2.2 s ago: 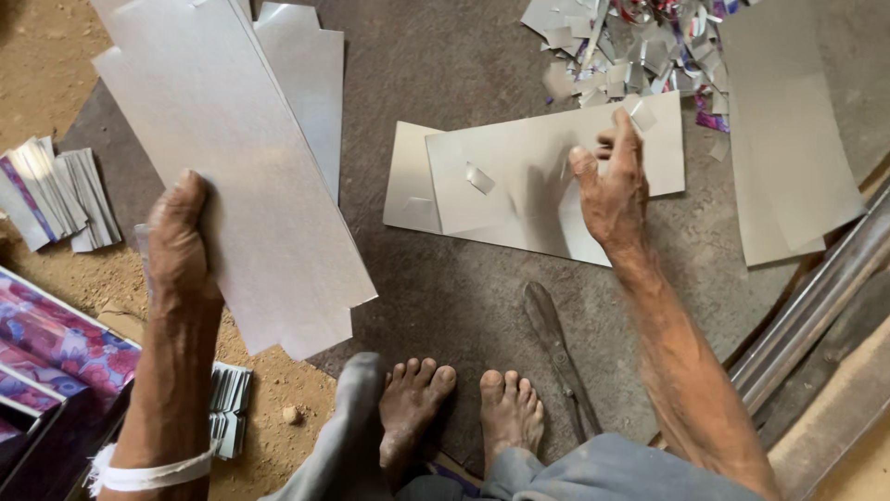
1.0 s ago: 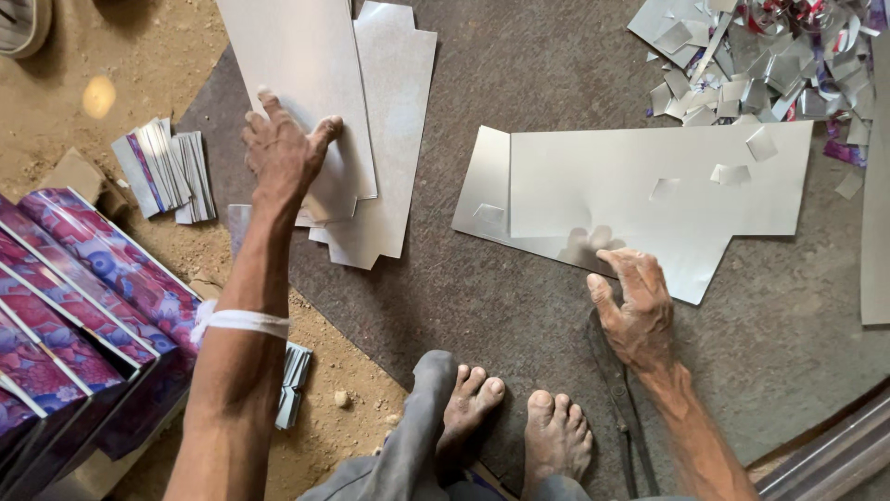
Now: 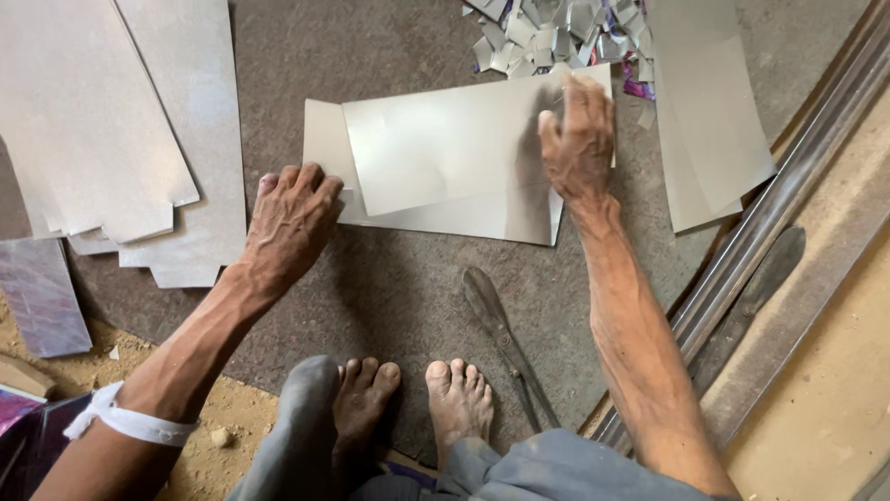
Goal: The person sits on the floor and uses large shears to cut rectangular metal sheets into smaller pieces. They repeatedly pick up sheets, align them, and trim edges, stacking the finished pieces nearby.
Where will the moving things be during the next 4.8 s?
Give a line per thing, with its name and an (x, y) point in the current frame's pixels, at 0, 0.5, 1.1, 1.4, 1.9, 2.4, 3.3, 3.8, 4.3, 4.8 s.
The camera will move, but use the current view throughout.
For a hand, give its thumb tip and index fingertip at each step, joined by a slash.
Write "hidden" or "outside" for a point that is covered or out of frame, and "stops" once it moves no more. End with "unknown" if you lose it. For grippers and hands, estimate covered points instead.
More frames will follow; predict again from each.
bunch of rectangular metal sheets: (480, 142) (480, 142) (461, 151) (422, 180) (404, 184) (346, 176) (342, 178) (351, 181) (320, 208) (322, 207)
long rectangular metal sheet: (712, 97) (712, 97) (712, 97) (712, 97) (712, 97) (712, 97) (712, 97) (712, 97) (712, 97) (743, 141)
small square metal scrap: (342, 198) (340, 186) (312, 53) stops
left hand: (334, 205)/(334, 187) (340, 191)/(329, 175) (331, 51)/(298, 6) (337, 197)/(284, 149) (296, 178)/(284, 155) (232, 168)/(222, 148) (242, 188)/(230, 163) (245, 196)/(229, 173) (388, 378)/(371, 362) (368, 388)/(362, 379)
right hand: (544, 94)/(559, 50) (595, 52)/outside (579, 182)/(589, 159) (535, 216)/(560, 185) (528, 223)/(549, 196) (531, 243)/(544, 223) (520, 273)/(524, 256) (506, 281)/(531, 241) (693, 223)/(710, 213) (737, 178)/(745, 173)

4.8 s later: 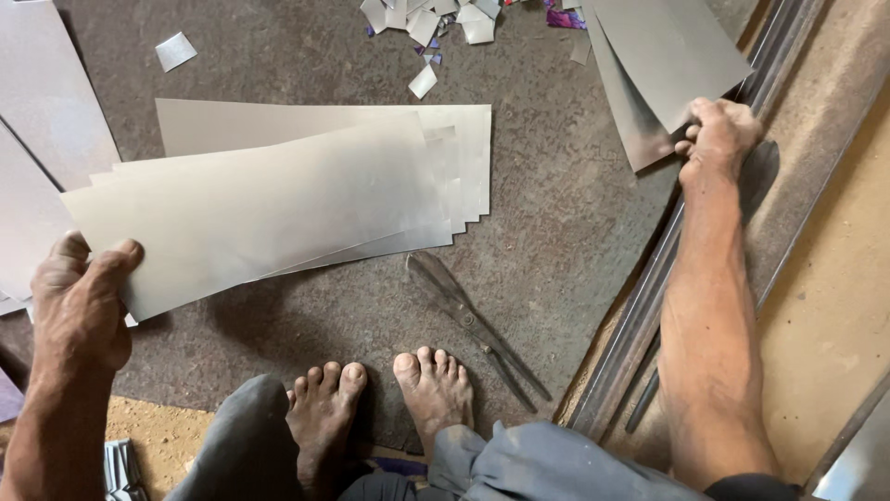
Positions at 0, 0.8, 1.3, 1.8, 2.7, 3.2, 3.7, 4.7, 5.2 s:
bunch of rectangular metal sheets: (271, 209) (302, 153) (302, 135) (301, 180) (307, 183) (375, 231) (387, 217) (278, 213) (263, 220)
long rectangular metal sheet: (670, 53) (614, 89) (326, 199) hidden hidden hidden hidden hidden hidden
left hand: (350, 385)/(345, 377) (157, 198)/(152, 174) (174, 203)/(168, 181) (178, 216)/(163, 193) (166, 219)/(147, 200) (209, 261)/(206, 241) (235, 242)/(231, 227) (139, 301)/(123, 269) (137, 309)/(123, 280)
right hand: (695, 95)/(704, 88) (700, 202)/(700, 172) (472, 178)/(481, 142) (484, 146)/(495, 115) (458, 152)/(470, 135) (530, 239)/(540, 226) (516, 224)/(517, 213) (417, 243)/(414, 198) (422, 233)/(430, 189)

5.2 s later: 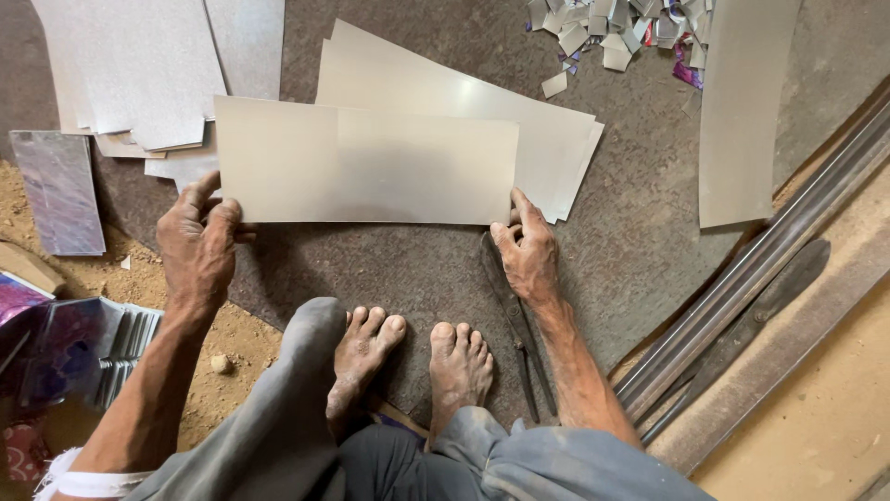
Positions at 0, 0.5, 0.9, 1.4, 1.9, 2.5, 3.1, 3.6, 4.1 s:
bunch of rectangular metal sheets: (366, 163) (370, 162) (367, 172) (362, 176) (361, 174) (361, 169) (359, 170) (350, 172) (343, 170)
large metal shears: (519, 331) (519, 331) (519, 331) (519, 331) (519, 331) (558, 307) (551, 248) (534, 240) (528, 236)
left hand: (228, 203)/(223, 173) (271, 198)/(256, 174) (449, 235)/(471, 231) (461, 233)/(468, 228) (465, 235)/(476, 236) (470, 224)/(483, 229) (475, 208)/(488, 220) (467, 207)/(487, 212) (463, 199)/(482, 204)
right hand: (496, 224)/(516, 188) (510, 218)/(516, 195) (514, 242)/(522, 217) (509, 258)/(519, 229) (519, 320)/(549, 288) (557, 371)/(575, 367) (534, 316)/(545, 319) (530, 312)/(539, 313) (521, 313)/(529, 313)

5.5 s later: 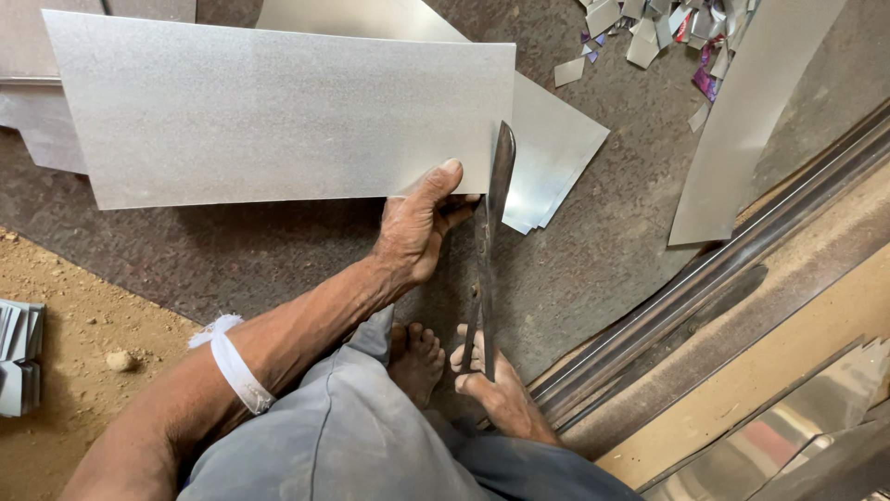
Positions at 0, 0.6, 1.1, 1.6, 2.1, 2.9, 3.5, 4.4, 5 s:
bunch of rectangular metal sheets: (289, 114) (287, 115) (287, 116) (286, 118) (283, 118) (302, 51) (402, 72) (413, 71) (419, 119)
large metal shears: (488, 248) (488, 246) (488, 247) (488, 249) (484, 245) (484, 317) (497, 308) (468, 319) (468, 317)
left hand: (451, 169)/(464, 174) (454, 169)/(467, 175) (453, 171)/(467, 174) (451, 173)/(464, 177) (449, 178)/(462, 184) (455, 181)/(456, 171) (392, 213)/(397, 212) (414, 213)/(417, 207) (431, 212)/(431, 214)
right hand: (462, 375)/(462, 336) (472, 370)/(469, 338) (474, 373)/(464, 334) (466, 373)/(461, 366) (462, 366)/(455, 340) (443, 382)/(444, 342) (471, 378)/(474, 382) (456, 370)/(460, 374) (458, 405)/(466, 390)

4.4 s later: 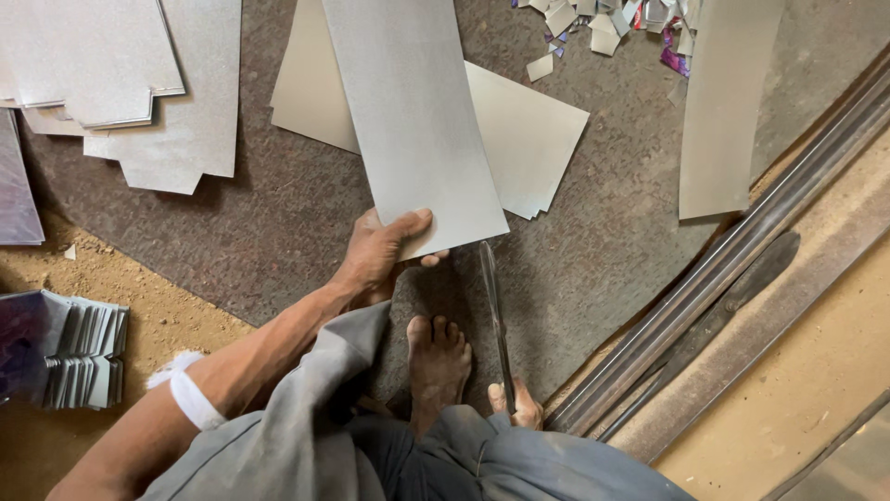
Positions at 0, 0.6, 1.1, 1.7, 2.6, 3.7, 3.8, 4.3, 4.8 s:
bunch of rectangular metal sheets: (410, 95) (424, 138) (429, 155) (432, 169) (433, 172) (433, 159) (422, 156) (423, 165) (428, 172)
large metal shears: (498, 328) (499, 331) (496, 290) (498, 281) (499, 273) (502, 277) (490, 308) (452, 289) (451, 291)
left hand: (424, 212)/(429, 211) (442, 215)/(444, 221) (440, 202)/(444, 204) (440, 209)/(445, 208) (441, 215)/(448, 215) (407, 232)/(416, 228) (394, 228)/(404, 226) (387, 230)/(395, 230) (388, 233)/(398, 230)
right hand: (491, 380)/(497, 387) (498, 420)/(506, 405) (495, 402)/(489, 361) (496, 393)/(487, 352) (496, 385)/(483, 340) (499, 401)/(487, 349) (512, 413)/(496, 367) (503, 389)/(484, 359) (502, 392)/(477, 367)

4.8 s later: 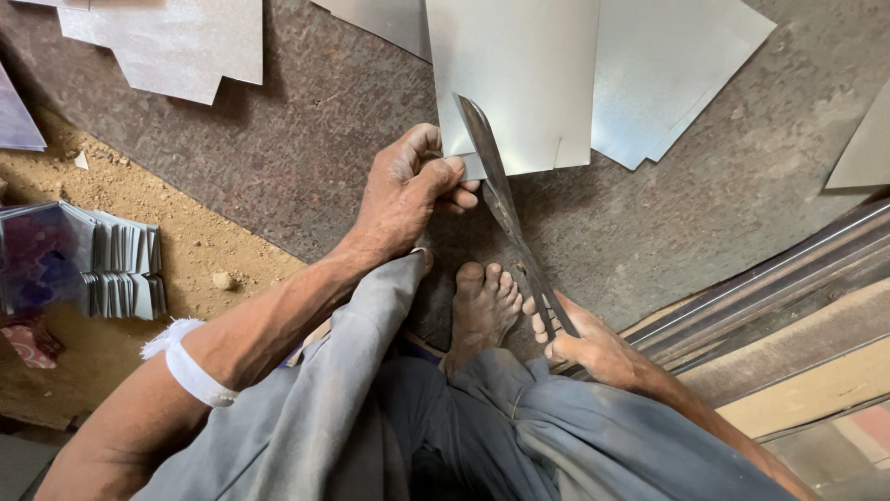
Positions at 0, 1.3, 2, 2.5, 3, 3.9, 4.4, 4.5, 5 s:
bunch of rectangular metal sheets: (515, 77) (503, 80) outside outside outside outside outside outside outside
large metal shears: (512, 225) (490, 214) (483, 189) (476, 192) (479, 195) (525, 247) (498, 225) (492, 228) (510, 225)
small metal corner offcut: (470, 167) (469, 181) (461, 136) (451, 135) hidden hidden hidden hidden hidden
left hand: (452, 158)/(464, 152) (453, 175)/(453, 168) (449, 146)/(434, 141) (435, 144)/(429, 133) outside (345, 86)/(371, 89) (403, 137)/(413, 124) (402, 141)/(409, 124) (340, 95)/(356, 97)
right hand: (553, 347)/(527, 313) (516, 336)/(495, 299) (498, 312)/(485, 287) (494, 309)/(482, 284) (499, 305)/(477, 264) (555, 307)/(568, 300) (565, 290)/(574, 285) (561, 292)/(567, 285) (556, 293)/(575, 287)

